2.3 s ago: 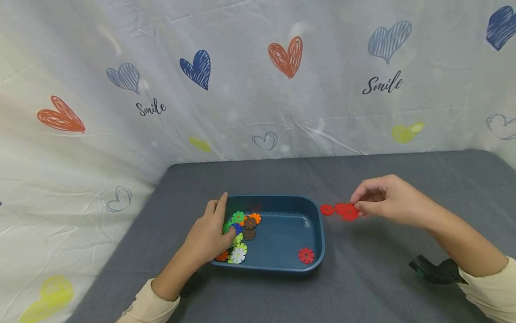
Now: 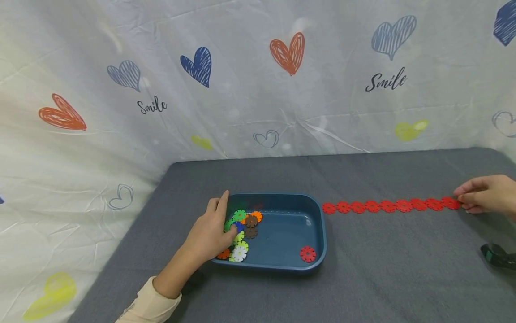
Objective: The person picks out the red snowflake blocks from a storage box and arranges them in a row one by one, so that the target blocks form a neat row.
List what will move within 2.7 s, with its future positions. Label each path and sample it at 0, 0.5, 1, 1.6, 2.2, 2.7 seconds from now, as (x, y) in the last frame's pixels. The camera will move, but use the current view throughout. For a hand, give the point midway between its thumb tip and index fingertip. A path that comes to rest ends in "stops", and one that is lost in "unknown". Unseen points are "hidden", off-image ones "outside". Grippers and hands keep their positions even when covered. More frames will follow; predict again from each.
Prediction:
red snowflake block: (308, 254) (308, 254) (308, 254) (297, 251) (287, 239) hidden

